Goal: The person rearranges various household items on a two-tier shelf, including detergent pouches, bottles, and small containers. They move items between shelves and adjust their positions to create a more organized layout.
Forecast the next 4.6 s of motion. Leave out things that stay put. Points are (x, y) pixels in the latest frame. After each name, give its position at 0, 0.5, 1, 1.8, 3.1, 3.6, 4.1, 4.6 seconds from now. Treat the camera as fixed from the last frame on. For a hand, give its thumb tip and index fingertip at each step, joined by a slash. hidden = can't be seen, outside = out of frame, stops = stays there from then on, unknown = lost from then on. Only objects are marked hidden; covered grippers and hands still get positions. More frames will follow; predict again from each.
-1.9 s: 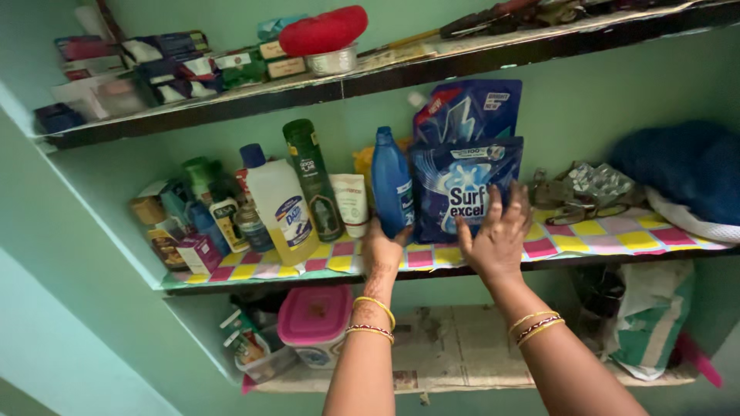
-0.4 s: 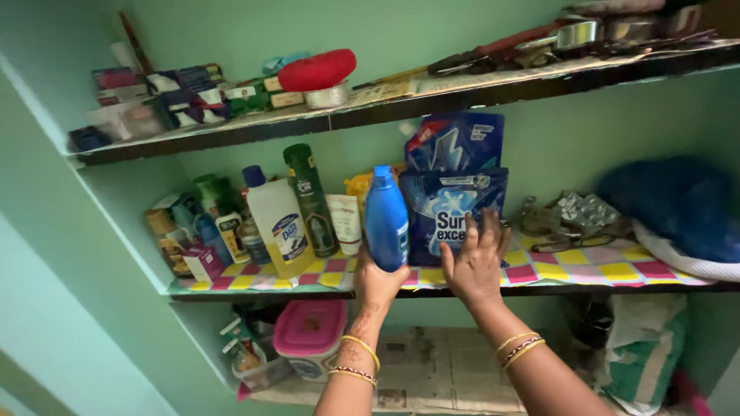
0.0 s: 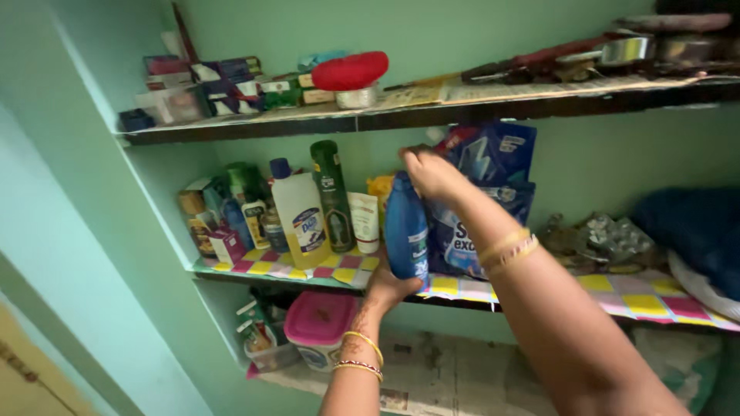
blue Parachute oil bottle: (406, 231) (407, 232) (394, 225) outside (397, 18) (391, 18) outside outside
left hand: (421, 279)/(396, 238) (421, 284)/(390, 238) (422, 268)/(396, 235) (444, 102)/(426, 92) (440, 108)/(422, 95) (440, 107)/(424, 93) (428, 126)/(415, 91) (319, 235)/(275, 221)
right hand: (407, 160)/(408, 166) (378, 172)/(382, 175) (426, 228)/(432, 208) (470, 68)/(486, 45) (416, 90)/(407, 76) (416, 97)/(402, 77) (466, 69)/(462, 60) (457, 83)/(451, 60)

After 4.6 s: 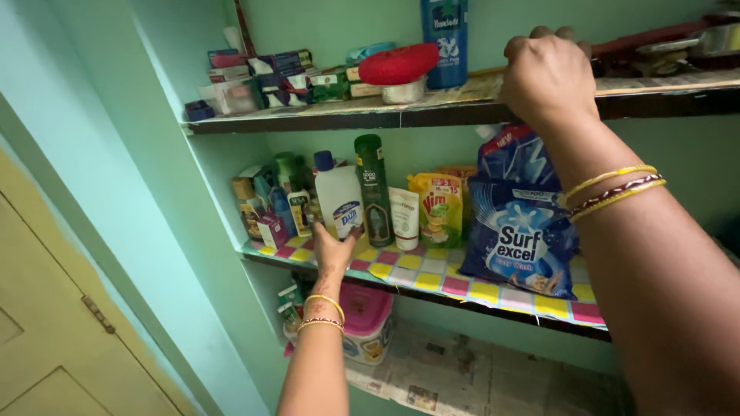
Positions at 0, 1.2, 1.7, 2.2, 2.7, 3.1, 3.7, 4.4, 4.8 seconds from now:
Dazzl yellow floor cleaner bottle: (339, 201) (491, 1) (506, 6) (508, 13) (503, 6) (501, 8) (496, 10) outside outside
left hand: (358, 229)/(317, 212) (504, 44)/(470, 26) (489, 65)/(464, 70) (492, 72)/(474, 86) (482, 83)/(473, 93) (479, 84)/(472, 94) (480, 84)/(473, 94) (417, 195)/(388, 160) (394, 215)/(364, 201)
right hand: (514, 81)/(510, 56) outside/(555, 18) (507, 61)/(530, 36) (506, 66)/(529, 63) (506, 51)/(539, 22) (503, 75)/(506, 59) (518, 84)/(494, 55) (526, 49)/(527, 45) (524, 48)/(527, 53)

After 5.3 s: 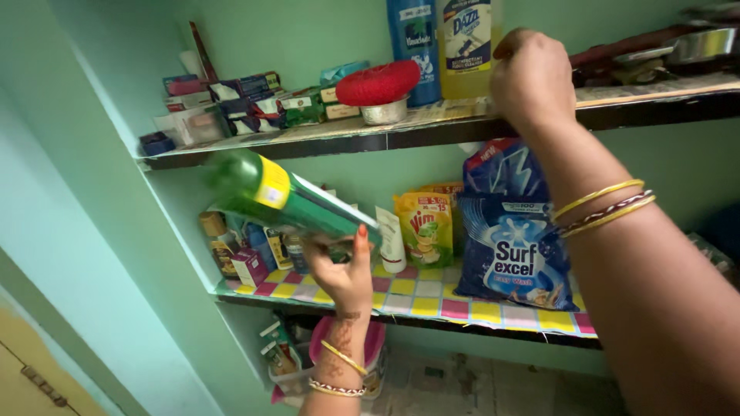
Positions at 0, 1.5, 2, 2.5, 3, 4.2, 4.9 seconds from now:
green air freshener can: (295, 202) (446, 7) (443, 10) (441, 7) (440, 7) (454, 6) (454, 6)
white Glowriance face wash tube: (391, 240) (391, 240) (391, 240) (391, 240) (391, 240) (393, 228) (533, 9)
left hand: (363, 230)/(332, 221) (464, 108)/(451, 114) (465, 115)/(451, 117) (463, 117)/(449, 118) (462, 117)/(449, 116) (421, 245)/(389, 226) (515, 119)/(474, 101)
right hand: (510, 53)/(500, 51) (438, 88)/(470, 74) (434, 91)/(469, 77) (436, 64)/(479, 31) (435, 66)/(475, 41) (500, 94)/(499, 98) (521, 46)/(534, 31)

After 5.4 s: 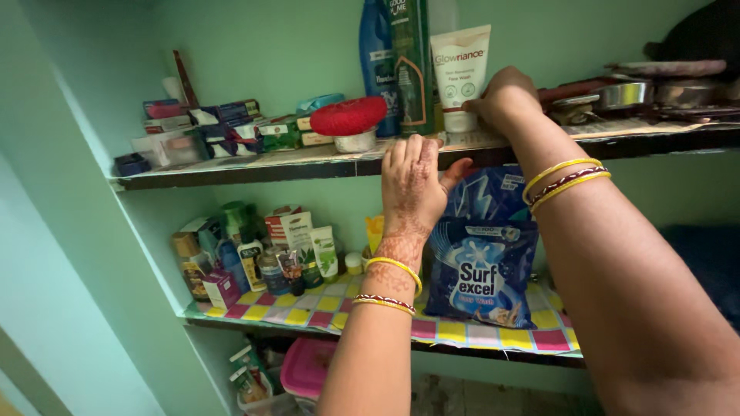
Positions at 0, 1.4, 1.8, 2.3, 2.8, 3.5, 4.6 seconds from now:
yellow Vim dishwash pouch: (375, 231) (397, 254) (376, 276) (333, 250) (487, 51) (525, 24) (517, 48)
left hand: (472, 161)/(437, 144) (382, 253)/(376, 247) (355, 281)/(360, 279) (310, 264)/(321, 264) (441, 102)/(432, 81) (486, 162)/(466, 136) (486, 158)/(469, 133)
right hand: (465, 108)/(488, 103) (458, 101)/(466, 111) (460, 102)/(467, 118) (415, 233)/(414, 212) (528, 71)/(521, 67) (555, 27)/(558, 21) (543, 40)/(543, 31)

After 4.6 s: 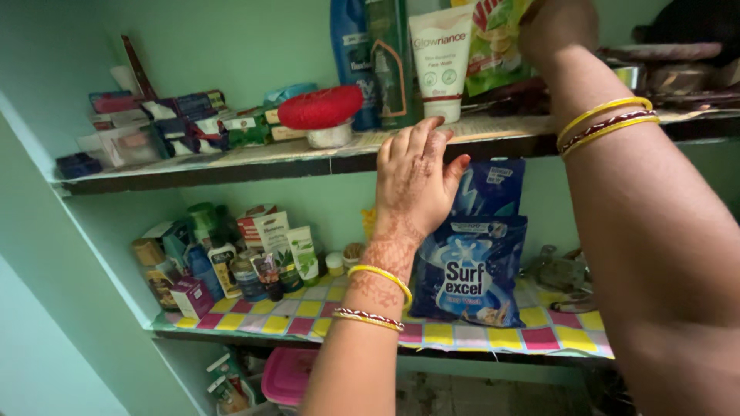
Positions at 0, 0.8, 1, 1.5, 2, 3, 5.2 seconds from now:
yellow Vim dishwash pouch: (497, 40) (487, 73) (487, 73) (487, 73) (487, 73) (487, 73) hidden
yellow Vim dishwash pouch: (369, 222) (369, 222) (369, 222) (379, 238) (373, 277) (559, 20) (512, 80)
left hand: (468, 159)/(449, 132) (384, 229)/(381, 189) (376, 235)/(355, 213) (361, 232)/(363, 233) (332, 262)/(340, 261) (477, 88)/(473, 73) unknown
right hand: (523, 32)/(522, 22) (503, 93)/(497, 81) (501, 88)/(497, 84) (496, 90)/(495, 86) (515, 74)/(508, 71) (588, 22)/(586, 25) (567, 73)/(546, 66)

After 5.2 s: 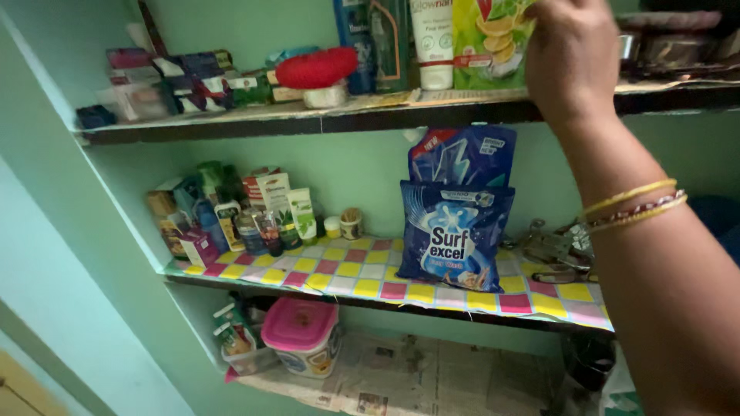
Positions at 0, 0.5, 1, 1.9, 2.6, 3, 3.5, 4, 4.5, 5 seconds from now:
yellow Vim dishwash pouch: (490, 37) (499, 56) (499, 56) (499, 56) (499, 56) hidden hidden hidden hidden hidden
blue Surf Excel detergent bag: (452, 236) (455, 238) (458, 227) (467, 228) (505, 228) stops
small dark tube with black cap: (268, 232) (268, 232) (268, 232) (268, 232) (268, 232) (268, 232) (268, 232) (268, 232) (269, 254) (295, 224)
right hand: (545, 32)/(526, 23) (438, 268)/(438, 230) (448, 265)/(479, 214) (464, 249)/(511, 215) (390, 257)/(393, 232) (383, 263)/(387, 242) (373, 263)/(378, 250) (368, 263)/(371, 254) (319, 247)/(332, 254) (333, 223)/(335, 219)

